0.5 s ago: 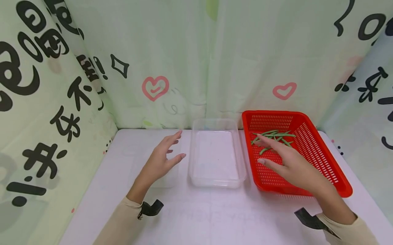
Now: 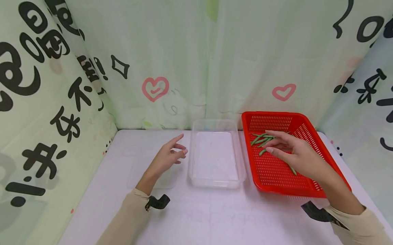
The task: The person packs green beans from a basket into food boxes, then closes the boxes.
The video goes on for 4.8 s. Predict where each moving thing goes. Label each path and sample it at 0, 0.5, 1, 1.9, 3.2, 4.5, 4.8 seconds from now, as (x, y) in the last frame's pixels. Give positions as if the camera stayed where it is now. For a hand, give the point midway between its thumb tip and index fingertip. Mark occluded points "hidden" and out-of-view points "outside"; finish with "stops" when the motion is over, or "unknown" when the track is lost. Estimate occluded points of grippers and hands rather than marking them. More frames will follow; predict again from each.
green bean: (287, 163) (287, 163) (287, 163) (287, 163) (283, 156) (277, 142) (275, 137)
right hand: (270, 142) (273, 138) (278, 135) (277, 137) (278, 146) (277, 133) (276, 128)

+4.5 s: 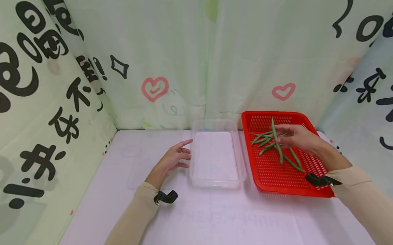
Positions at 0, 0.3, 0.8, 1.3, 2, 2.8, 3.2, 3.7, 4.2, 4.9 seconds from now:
green bean: (277, 142) (275, 137) (266, 136) (256, 135) (242, 133) (227, 134) (221, 133) (214, 135) (206, 149) (206, 149)
right hand: (277, 132) (276, 128) (268, 127) (258, 126) (245, 124) (230, 125) (225, 126) (223, 126) (230, 126) (247, 128)

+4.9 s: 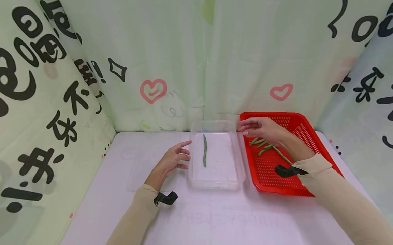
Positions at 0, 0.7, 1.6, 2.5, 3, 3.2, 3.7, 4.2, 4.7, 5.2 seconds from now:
right hand: (245, 129) (262, 132) (272, 141) (277, 144) (277, 146) (279, 147) (284, 153) (283, 152) (281, 149) (279, 148)

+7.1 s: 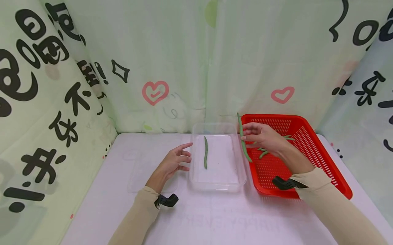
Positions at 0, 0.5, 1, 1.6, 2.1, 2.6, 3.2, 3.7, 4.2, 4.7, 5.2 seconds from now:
green bean: (243, 138) (234, 138) (229, 140) (226, 157) stops
green bean: (296, 160) (296, 160) (296, 160) (296, 160) (296, 160) (296, 160) (296, 160) (296, 160) (294, 157) (287, 157) (282, 155)
right hand: (246, 132) (238, 133) (233, 136) (241, 135) (255, 136) (265, 139) (276, 140) (281, 143) (286, 145) (287, 147) (281, 146)

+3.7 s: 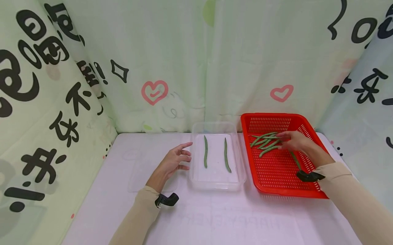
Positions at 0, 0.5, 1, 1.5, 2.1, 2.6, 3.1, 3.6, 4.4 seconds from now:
green bean: (294, 155) (293, 155) (287, 155) (281, 154) (281, 141) (275, 138) stops
right hand: (281, 141) (286, 144) (287, 145) (280, 144) (285, 132) (279, 130) (276, 133) stops

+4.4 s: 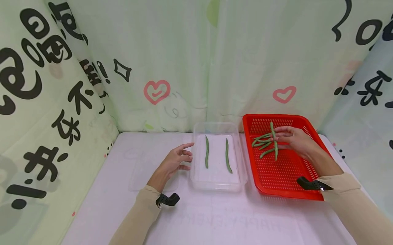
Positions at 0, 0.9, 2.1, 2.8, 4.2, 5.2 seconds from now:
green bean: (275, 141) (266, 138) (250, 137) (241, 139) (215, 154) (215, 154)
right hand: (278, 133) (269, 132) (254, 129) (243, 131) (237, 138) (259, 135)

